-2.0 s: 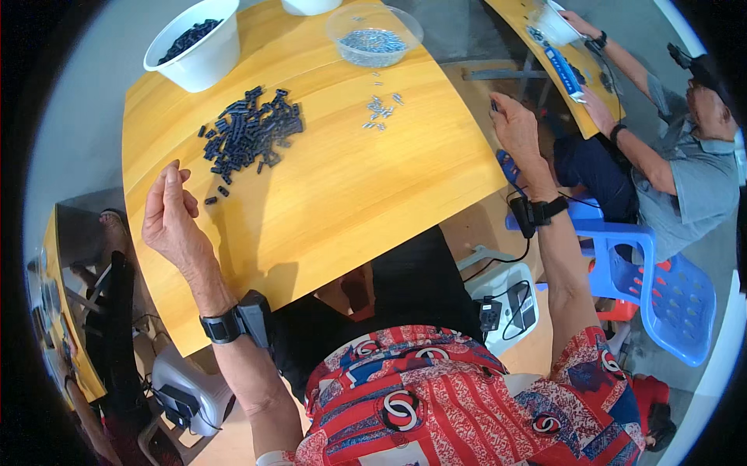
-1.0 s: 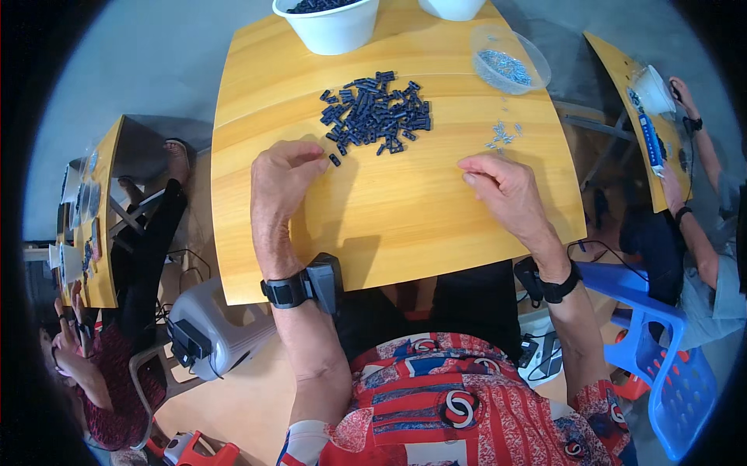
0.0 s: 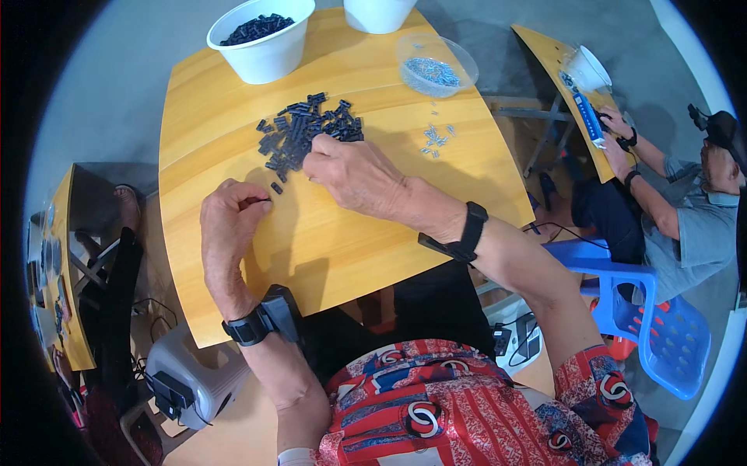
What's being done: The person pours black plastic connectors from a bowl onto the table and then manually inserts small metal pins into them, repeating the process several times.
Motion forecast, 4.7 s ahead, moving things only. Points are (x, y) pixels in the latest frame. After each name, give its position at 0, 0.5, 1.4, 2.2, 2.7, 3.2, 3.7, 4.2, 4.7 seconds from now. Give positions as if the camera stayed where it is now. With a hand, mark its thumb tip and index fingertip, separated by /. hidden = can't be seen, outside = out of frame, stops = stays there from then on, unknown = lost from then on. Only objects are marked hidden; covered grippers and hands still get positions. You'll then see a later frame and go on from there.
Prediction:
black plastic connector: (267, 200) (376, 166) (372, 163) (375, 166) (387, 170) (394, 179) (398, 183) (389, 181) (402, 187)
small black plastic connector piece: (365, 166) (399, 166) (381, 179) hidden hidden hidden hidden hidden hidden
small metal pin: hidden hidden hidden hidden hidden (414, 178) (407, 181) (399, 182) (407, 186)
left hand: (262, 209)/(260, 197) (366, 170)/(371, 167) (365, 167)/(367, 164) (369, 172)/(369, 168) (379, 179)/(383, 172) (389, 184)/(393, 178) (395, 187)/(403, 181) (375, 176)/(383, 169) (392, 185)/(396, 180)
right hand: (321, 176)/(327, 176) (399, 174)/(406, 165) (430, 170)/(431, 160) (430, 157)/(427, 153) (424, 168)/(427, 164) (420, 172)/(414, 167) (415, 178)/(404, 168) (405, 182)/(395, 168) (412, 182)/(403, 167)

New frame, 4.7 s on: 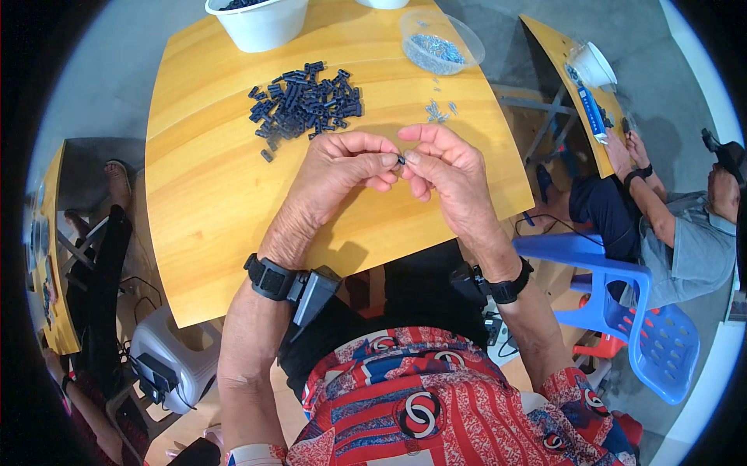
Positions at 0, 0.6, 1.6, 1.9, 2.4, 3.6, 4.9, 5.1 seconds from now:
black plastic connector: (400, 160) (401, 175) (399, 172) (401, 172) (403, 171) (395, 154) (285, 107) (252, 135)
left hand: (389, 158)/(394, 154) (397, 180)/(401, 173) (393, 177)/(398, 172) (394, 173)/(402, 173) (396, 174)/(401, 172) (388, 158)/(393, 159) (278, 119)/(288, 105) (248, 148)/(257, 131)
right hand: (411, 156)/(402, 140) (414, 172)/(398, 157) (407, 161)/(390, 147) (407, 161)/(390, 147) (407, 160)/(390, 146) (407, 143)/(403, 136) (379, 147)/(375, 141) (373, 146)/(370, 137)

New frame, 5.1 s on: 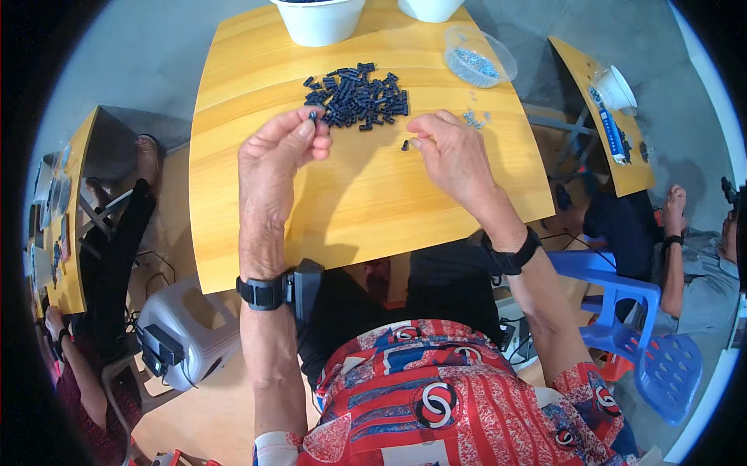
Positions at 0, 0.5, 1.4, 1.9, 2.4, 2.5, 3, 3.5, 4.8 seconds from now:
black plastic connector: (313, 116) (376, 160) (385, 168) (391, 172) (393, 171) (393, 171) (391, 172) hidden (392, 166)
small black plastic connector piece: (405, 146) hidden hidden (397, 167) (394, 170) (396, 168) hidden hidden hidden
left hand: (308, 127)/(317, 114) (367, 168)/(375, 161) (378, 175)/(385, 169) (385, 180)/(391, 174) unknown
right hand: (417, 143)/(414, 135) (411, 147)/(413, 142) (406, 158)/(408, 159) (397, 159)/(395, 163) (395, 160)/(394, 163) (395, 158)/(394, 161) (394, 161)/(399, 160) (382, 168)/(392, 167) (399, 158)/(399, 156)

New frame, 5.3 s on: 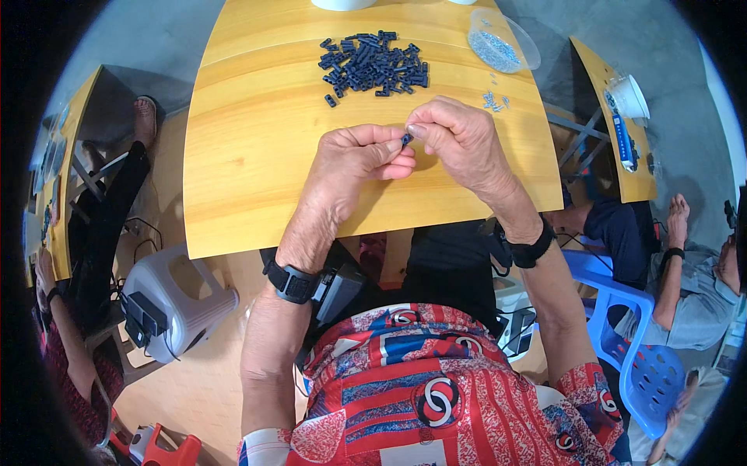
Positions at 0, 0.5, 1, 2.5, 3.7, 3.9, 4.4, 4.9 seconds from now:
black plastic connector: (406, 139) (416, 139) hidden (580, 156) hidden hidden hidden hidden
small black plastic connector piece: hidden hidden hidden hidden hidden hidden (400, 94) (417, 117)
left hand: (394, 142)/(403, 138) (406, 145)/(411, 143) (410, 153)/(415, 148) (399, 157)/(402, 163) (355, 118)/(355, 98) (356, 107)/(359, 84) (357, 107)/(358, 88) (378, 107)/(379, 100)
right hand: (414, 131)/(417, 130) (423, 136)/(423, 130) (419, 166)/(437, 156) (579, 167)/(582, 155) (438, 119)/(428, 98) (416, 108)/(405, 88) (404, 102)/(404, 94) (426, 118)/(431, 118)

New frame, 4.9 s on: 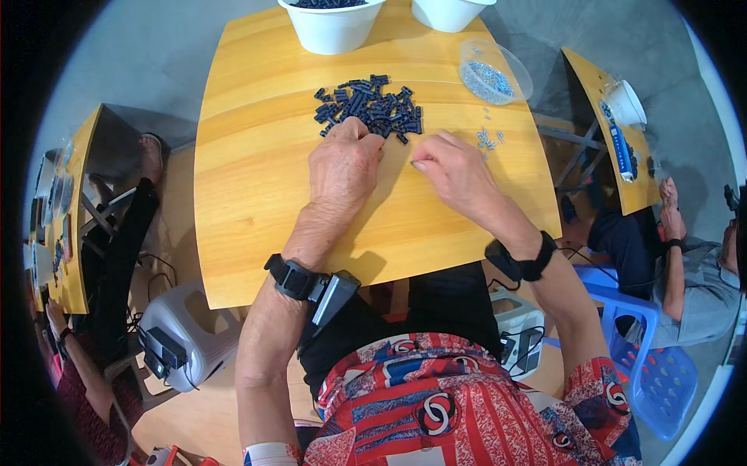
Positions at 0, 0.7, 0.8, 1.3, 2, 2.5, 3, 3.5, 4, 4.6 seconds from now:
black plastic connector: hidden (402, 158) (401, 157) (397, 161) (428, 188) (435, 193) (435, 184) stops
small black plastic connector piece: (412, 163) (433, 166) (434, 167) (413, 155) hidden hidden hidden hidden hidden hidden
small metal pin: hidden hidden hidden hidden hidden hidden hidden hidden (460, 165) (441, 179)
left hand: (374, 155)/(374, 148) (397, 164)/(404, 155) (397, 165)/(404, 157) (391, 162)/(400, 152) (420, 181)/(425, 178) (428, 196)/(430, 191) (427, 188)/(429, 181) stops
right hand: (421, 164)/(425, 163) (435, 174)/(440, 170) (436, 175)/(441, 171) (417, 172)/(424, 161) (438, 190)/(444, 185) (441, 187)/(445, 186) (483, 159)/(484, 153) (471, 167)/(471, 160) (465, 170)/(458, 161) (445, 177)/(441, 176)

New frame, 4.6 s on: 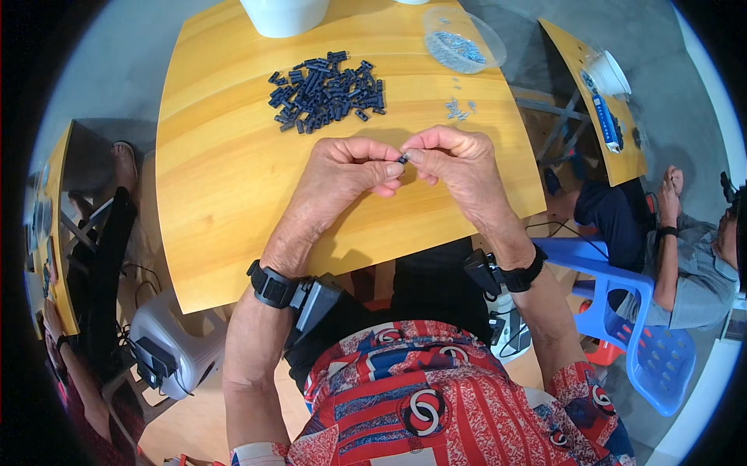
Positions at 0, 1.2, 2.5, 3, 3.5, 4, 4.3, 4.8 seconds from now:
right hand: (410, 154)/(406, 152) (405, 160)/(401, 157) (410, 175)/(408, 174) (408, 163)/(402, 163) (404, 170)/(398, 172) (406, 168)/(399, 170) (404, 171)/(398, 173) (436, 156)/(431, 154)

